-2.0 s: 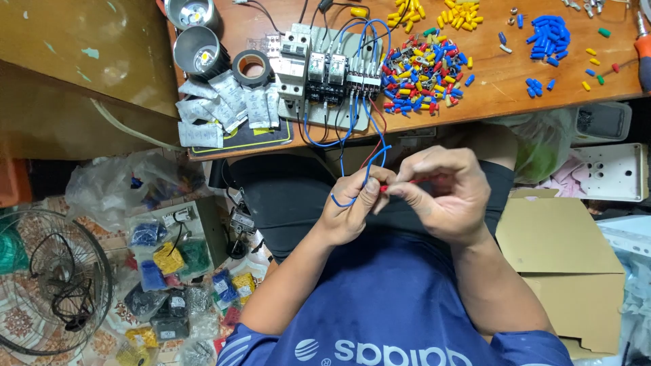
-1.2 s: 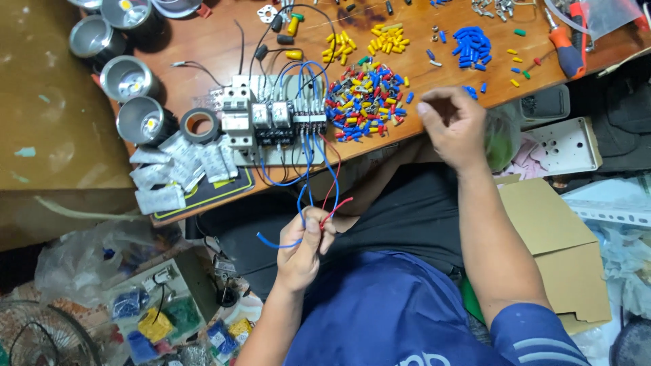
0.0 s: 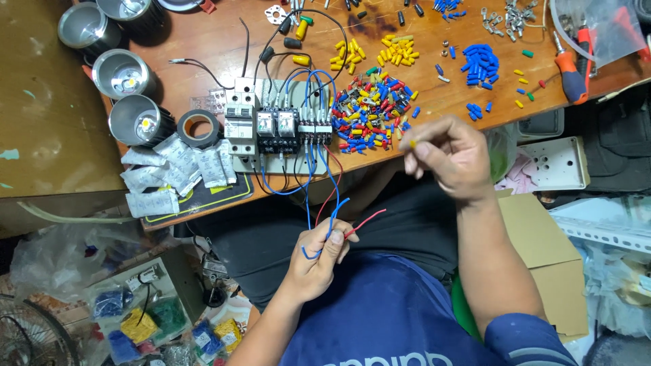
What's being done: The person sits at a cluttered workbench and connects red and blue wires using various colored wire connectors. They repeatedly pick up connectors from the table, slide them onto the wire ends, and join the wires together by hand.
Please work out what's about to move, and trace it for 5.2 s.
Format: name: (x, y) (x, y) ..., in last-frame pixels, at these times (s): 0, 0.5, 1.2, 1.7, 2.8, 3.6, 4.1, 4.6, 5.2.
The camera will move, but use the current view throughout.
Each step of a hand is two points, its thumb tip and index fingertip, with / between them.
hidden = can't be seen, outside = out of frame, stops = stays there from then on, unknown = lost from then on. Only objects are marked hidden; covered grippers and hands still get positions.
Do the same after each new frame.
bunch of red and blue wires: (330, 230) (340, 239) (351, 247) (333, 229) (349, 232) (354, 235) (354, 249) (356, 239) (333, 225)
yellow connector sleeve: (412, 144) (378, 207) (362, 242) (336, 234) (352, 234) (359, 236) (354, 254) (360, 240) (333, 232)
yellow connector sleeve: hidden hidden hidden hidden (384, 197) (378, 216) (364, 256) (364, 238) (333, 229)
left hand: (339, 234)/(354, 241) (350, 235)/(366, 245) (362, 245)/(366, 254) (344, 233)/(358, 242) (361, 234)/(375, 242) (368, 235)/(373, 245) (371, 245)/(363, 255) (373, 237)/(372, 246) (347, 228)/(361, 239)
right hand: (417, 147)/(419, 144) (382, 209)/(380, 200) (373, 239)/(362, 239) (402, 113)/(400, 102) (391, 195)/(386, 188) (384, 216)/(379, 210) (368, 254)/(373, 252) (385, 241)/(379, 238) (419, 96)/(416, 88)

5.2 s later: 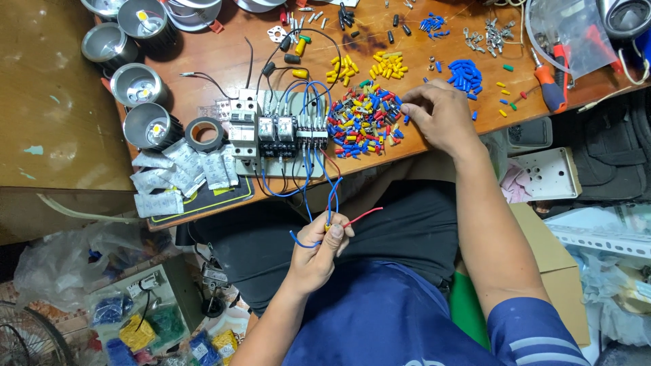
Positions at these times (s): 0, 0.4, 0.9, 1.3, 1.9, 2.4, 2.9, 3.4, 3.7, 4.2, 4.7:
bunch of red and blue wires: (328, 222) (326, 222) (326, 222) (329, 224) (342, 229) (343, 233) (341, 238) (342, 234) (347, 232) (335, 232) (326, 239)
yellow connector sleeve: (328, 229) (325, 230) (325, 230) (328, 230) (348, 230) (345, 235) (342, 241) (343, 237) (348, 235) (331, 242) (325, 248)
yellow connector sleeve: (328, 226) (325, 227) (325, 227) (329, 227) (350, 227) (352, 230) (349, 238) (351, 232) (356, 232) (335, 238) (327, 245)
blue connector sleeve: hidden hidden hidden (402, 120) (350, 232) (348, 243) (346, 253) (344, 246) (344, 245) (323, 246) (318, 250)
left hand: (341, 224)/(355, 236) (339, 225)/(353, 237) (337, 226)/(351, 238) (342, 226)/(354, 236) (357, 227)/(355, 237) (358, 229)/(354, 239) (363, 235)/(361, 236) (361, 231)/(361, 227) (364, 232)/(365, 226) (352, 234)/(354, 233) (345, 240)/(343, 245)
right hand: (408, 106)/(405, 98) (412, 102)/(410, 99) (425, 113)/(425, 104) (405, 123)/(403, 118) (354, 229)/(349, 226) (359, 245)/(349, 251) (355, 264)/(349, 261) (364, 249)/(361, 253) (357, 252)/(354, 251) (441, 135)/(444, 129) (424, 112)/(426, 104)

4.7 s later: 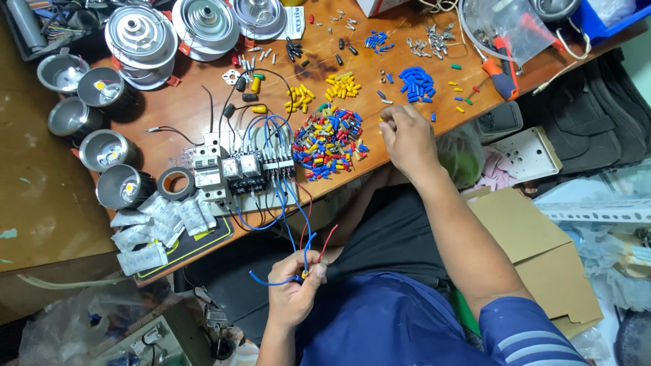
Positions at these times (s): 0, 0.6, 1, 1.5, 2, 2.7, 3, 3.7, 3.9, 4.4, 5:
bunch of red and blue wires: (304, 266) (295, 270) (293, 268) (300, 270) (339, 253) (338, 253) (339, 255) (318, 252) (317, 252) (333, 247) (336, 256)
yellow connector sleeve: (304, 276) (295, 281) (292, 278) (300, 281) (340, 264) (341, 260) (334, 260) (318, 261) (317, 262) (334, 255) (341, 258)
yellow connector sleeve: (305, 272) (296, 278) (293, 275) (300, 277) (344, 260) (346, 254) (347, 252) (322, 256) (321, 257) (338, 251) (343, 254)
yellow connector sleeve: (381, 120) (360, 77) hidden hidden hidden hidden hidden hidden hidden hidden hidden
blue connector sleeve: (297, 279) (288, 283) (285, 279) (292, 280) hidden hidden hidden (311, 265) (311, 266) (329, 257) (337, 263)
blue connector sleeve: hidden hidden hidden hidden (379, 193) (344, 252) (336, 272) (309, 263) (308, 263) (330, 253) hidden
blue connector sleeve: hidden hidden hidden hidden hidden hidden hidden hidden hidden (367, 199) (344, 250)
left hand: (322, 264)/(322, 269) (314, 267)/(314, 273) (311, 265)/(311, 271) (319, 262)/(321, 270) (356, 257)/(356, 252) (358, 253)/(357, 254) (356, 252)/(357, 254) (338, 253)/(337, 254) (339, 252)/(338, 253) (348, 249)/(350, 246) (355, 253)/(352, 256)
right hand: (382, 124)/(382, 116) (362, 75)/(365, 76) (358, 116)/(356, 105) (364, 118)/(367, 111) (383, 189)/(381, 181) (348, 247)/(342, 243) (352, 281)/(341, 282) (364, 149)/(362, 143) (364, 148)/(362, 142) (371, 197)/(367, 185) (348, 247)/(343, 238)

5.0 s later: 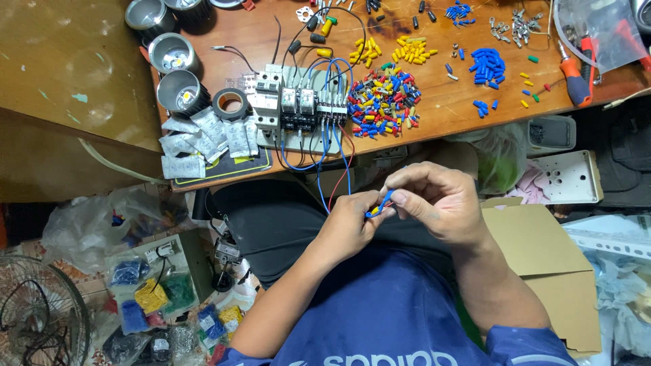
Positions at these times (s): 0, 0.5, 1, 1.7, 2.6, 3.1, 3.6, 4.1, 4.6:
bunch of red and blue wires: (369, 208) (373, 209) (372, 208) (360, 195) (353, 193) (354, 193) (355, 193) (342, 195) (342, 195)
yellow connector sleeve: (373, 211) hidden hidden (358, 203) (351, 202) (351, 201) (351, 202) (338, 204) (338, 202)
yellow connector sleeve: (376, 208) (374, 211) (370, 207) (362, 200) (354, 199) (355, 198) (354, 199) (341, 200) (341, 200)
blue connector sleeve: (368, 216) hidden hidden (352, 206) (345, 205) (344, 204) (344, 205) (332, 206) (333, 205)
blue connector sleeve: hidden hidden hidden (349, 203) (342, 202) (342, 202) (342, 203) (329, 204) (330, 202)
blue connector sleeve: (388, 196) (375, 220) (374, 215) (346, 201) (339, 201) (339, 201) (339, 202) (326, 203) (326, 201)
left hand: (389, 210)/(385, 212) (378, 216)/(380, 207) (378, 211)/(376, 215) (383, 200)/(380, 199) (374, 200)/(372, 200) (375, 197)/(369, 207) (375, 198)/(369, 206) (361, 197)/(358, 205) (361, 195)/(357, 205)
right hand: (393, 194)/(390, 184) (390, 226)/(380, 223) (380, 219)/(376, 209) (414, 122)/(412, 114) (421, 114)/(420, 107) (419, 111)/(424, 110) (447, 84)/(449, 89) (473, 19)/(479, 17) (428, 100)/(431, 98)

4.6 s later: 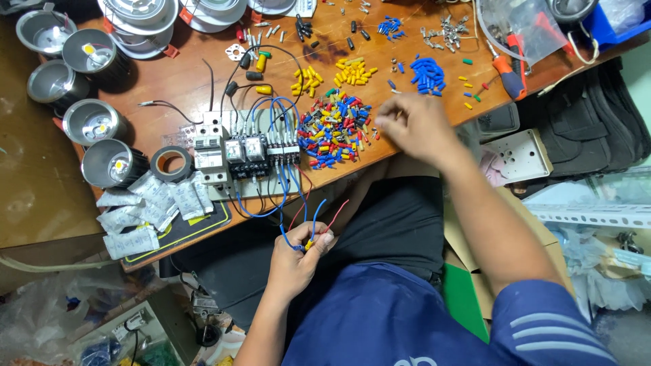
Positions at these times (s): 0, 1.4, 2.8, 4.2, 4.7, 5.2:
bunch of red and blue wires: (310, 237) (287, 247) (300, 246) (311, 236) (306, 241) (299, 246)
yellow connector sleeve: (307, 246) (285, 257) (294, 256) (309, 246) (305, 251) (298, 256)
yellow connector sleeve: (310, 243) (289, 252) (298, 253) (312, 241) (307, 247) (298, 252)
blue connector sleeve: (303, 250) (280, 260) (289, 259) (303, 251) (300, 256) (293, 261)
blue connector sleeve: (299, 248) (277, 258) (282, 258) (297, 249) (293, 254) (286, 258)
blue connector sleeve: (295, 247) (273, 258) (276, 259) (290, 249) (285, 253) (278, 258)
left hand: (330, 234)/(328, 244) (307, 242)/(305, 251) (316, 240)/(319, 245) (332, 231)/(332, 234) (327, 235)/(329, 237) (320, 241)/(321, 242)
right hand: (377, 122)/(378, 119) outside (371, 142)/(374, 129) (370, 130)/(373, 126) (393, 115)/(391, 115) (375, 92)/(374, 83)

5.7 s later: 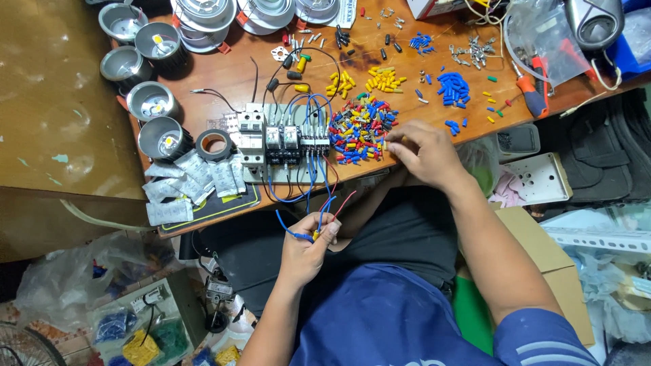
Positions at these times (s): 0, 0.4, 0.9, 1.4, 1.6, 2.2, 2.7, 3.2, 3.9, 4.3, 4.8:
right hand: (389, 145)/(386, 137) (390, 149)/(390, 144) (415, 82)/(417, 74) (407, 63)/(405, 57) (421, 67)/(417, 60) (399, 123)/(398, 118) (427, 117)/(427, 112) (513, 94)/(513, 88) (531, 81)/(529, 68) (415, 121)/(416, 109) (392, 121)/(393, 113)

